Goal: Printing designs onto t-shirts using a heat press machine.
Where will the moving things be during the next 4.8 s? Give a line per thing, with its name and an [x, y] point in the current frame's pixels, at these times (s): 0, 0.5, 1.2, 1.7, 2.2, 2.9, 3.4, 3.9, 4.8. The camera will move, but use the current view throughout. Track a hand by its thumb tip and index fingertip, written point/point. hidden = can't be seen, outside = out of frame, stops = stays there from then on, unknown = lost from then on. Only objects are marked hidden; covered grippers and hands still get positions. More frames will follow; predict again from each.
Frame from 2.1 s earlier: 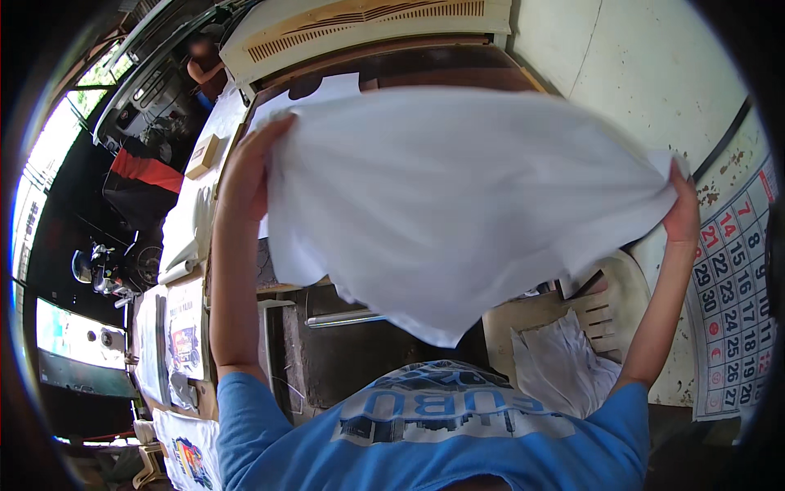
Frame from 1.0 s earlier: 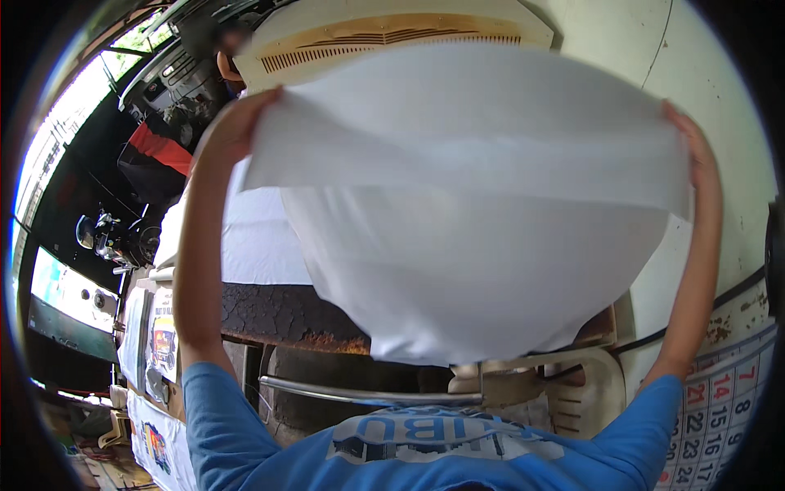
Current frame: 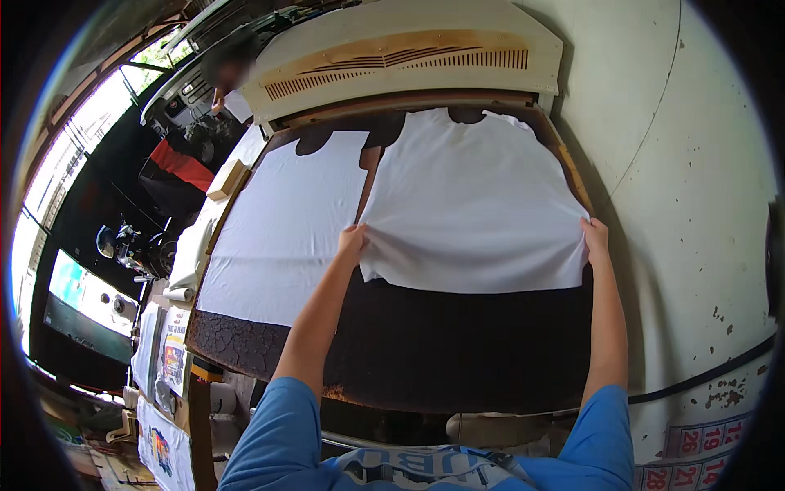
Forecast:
plain white shirt panel: [472, 203] [474, 228] [465, 224] stops
printed transfer paper sheet: [173, 350] [173, 350] [173, 350] [173, 350] [173, 350] [173, 350] [173, 350] [173, 351] [149, 314]
left hand: [373, 224]/[376, 229] [363, 284]/[359, 271] [323, 334]/[322, 328] [222, 440]/[221, 435] [198, 434]/[198, 430] [194, 383]/[184, 377] [195, 384]/[193, 379] [191, 382]/[191, 381] [137, 341]/[139, 339]
right hand: [586, 222]/[588, 232] [595, 286]/[600, 295] [595, 314]/[597, 311] [328, 379]/[327, 371] [228, 391]/[226, 388] [212, 325]/[213, 323] [186, 334]/[185, 333] [177, 339]/[176, 338] [167, 325]/[172, 317]

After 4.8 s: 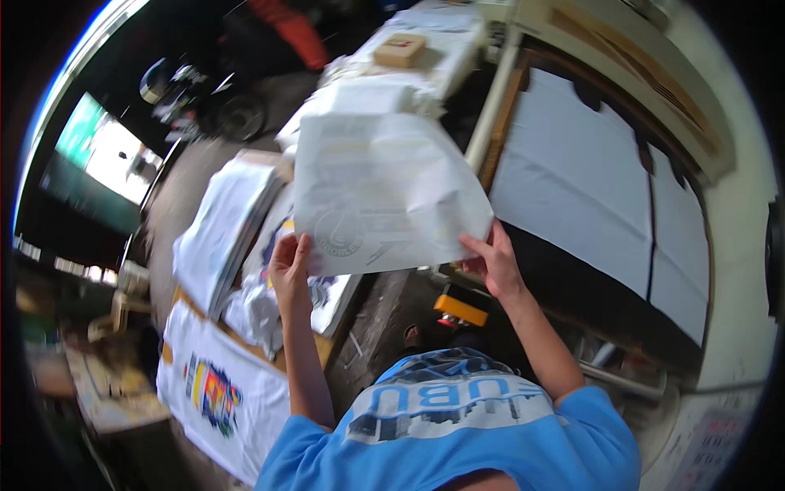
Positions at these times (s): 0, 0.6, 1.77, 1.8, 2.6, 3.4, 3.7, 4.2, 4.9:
printed transfer paper sheet: [386, 190] [593, 149] stops
printed transfer paper sheet: [307, 276] [307, 276] [307, 276] [307, 276] [307, 276] [307, 276] [321, 246] [354, 216] [691, 424]
left hand: [307, 237]/[306, 231] [547, 156]/[550, 144] [547, 158]/[547, 148] [548, 158]/[548, 148] [548, 170]/[546, 157] [355, 272]/[336, 257] [334, 296]/[334, 295] [349, 230]/[345, 227] [687, 398]/[689, 388]
right hand: [471, 233]/[470, 218] [631, 197]/[633, 192] [625, 206]/[629, 202] [625, 207]/[629, 203] [626, 223]/[625, 213] [645, 299]/[645, 289] [614, 300]/[615, 289] [554, 320]/[551, 313] [616, 437]/[598, 424]

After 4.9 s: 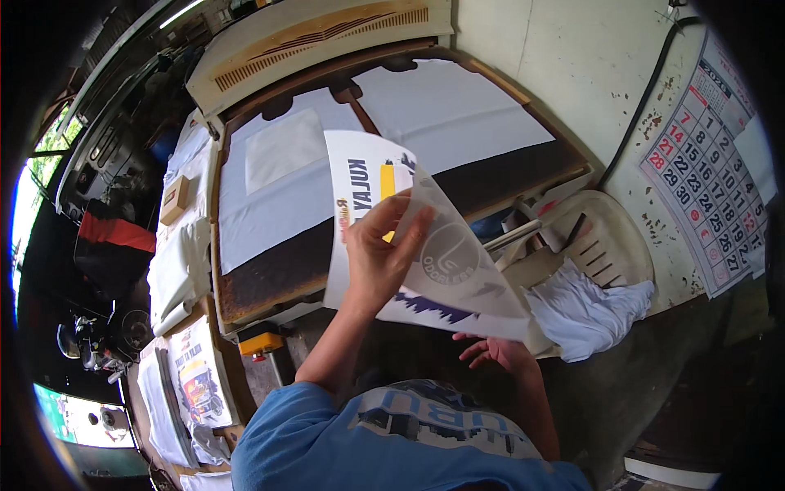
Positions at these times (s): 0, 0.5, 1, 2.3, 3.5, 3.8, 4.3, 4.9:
printed transfer paper sheet: [411, 239] [463, 103] [436, 75] [441, 91] stops
left hand: [423, 216]/[417, 206] [358, 88]/[354, 85] [390, 122]/[378, 108] [409, 125]/[406, 120] [407, 185]/[404, 187] [407, 185]/[402, 185] [435, 136]/[420, 120] [437, 144]/[424, 128]
right hand: [496, 315]/[467, 322] [570, 115]/[568, 90] [511, 103]/[510, 104] [490, 103]/[488, 101] [552, 142]/[555, 142] [552, 141]/[555, 140] [479, 111]/[480, 104] [482, 115]/[482, 107]

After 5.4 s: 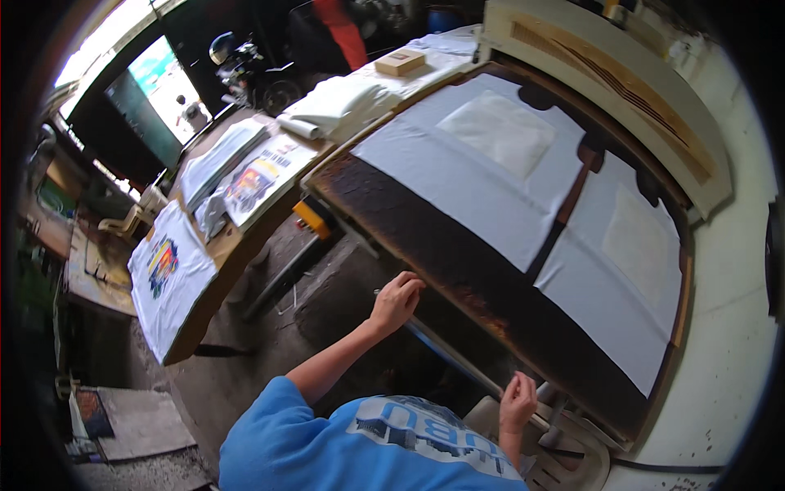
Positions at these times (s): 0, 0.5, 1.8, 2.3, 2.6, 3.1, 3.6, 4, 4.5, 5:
sliding heat press tray: [540, 245] [546, 243] [574, 178] [580, 172] [582, 162] [566, 130] [555, 114] [556, 112] [562, 125] [555, 116]
left hand: [419, 293]/[424, 288] [416, 294]/[420, 291] [405, 197]/[407, 195] [388, 210]/[387, 216] [391, 213]/[390, 217] [390, 207]/[389, 214] [392, 205]/[390, 220] [390, 208]/[388, 224] [403, 200]/[392, 217] [406, 197]/[394, 212]
right hand: [521, 378]/[521, 374] [521, 379]/[521, 377] [563, 222]/[562, 221] [566, 185]/[568, 195] [577, 171]/[579, 182] [584, 150]/[586, 159] [584, 134]/[589, 143] [580, 126]/[586, 133] [581, 130]/[591, 133] [578, 127]/[592, 126]

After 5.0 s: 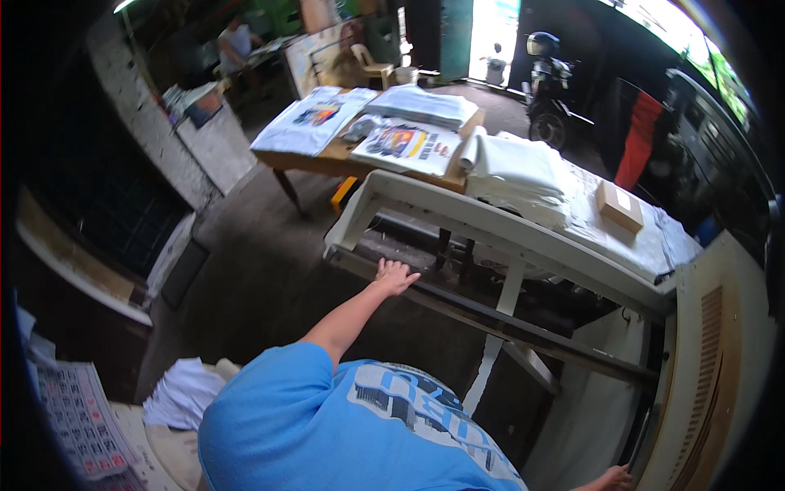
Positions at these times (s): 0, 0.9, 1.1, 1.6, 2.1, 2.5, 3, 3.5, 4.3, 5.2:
left hand: [420, 276]/[407, 273] [301, 326]/[303, 327] [271, 355]/[273, 357] [265, 361]/[267, 365] [238, 324]/[242, 326] [255, 242]/[257, 245] [280, 246]/[283, 249] [301, 173]/[303, 173] [321, 159]/[323, 157] [319, 161]/[322, 162]
right hand: [624, 461]/[632, 478] [405, 264]/[413, 243] [369, 236]/[376, 220] [380, 205]/[385, 213] [392, 210]/[398, 221] [383, 210]/[395, 218] [376, 206]/[385, 216] [381, 208]/[392, 227] [382, 215]/[383, 237] [384, 220]/[385, 240]

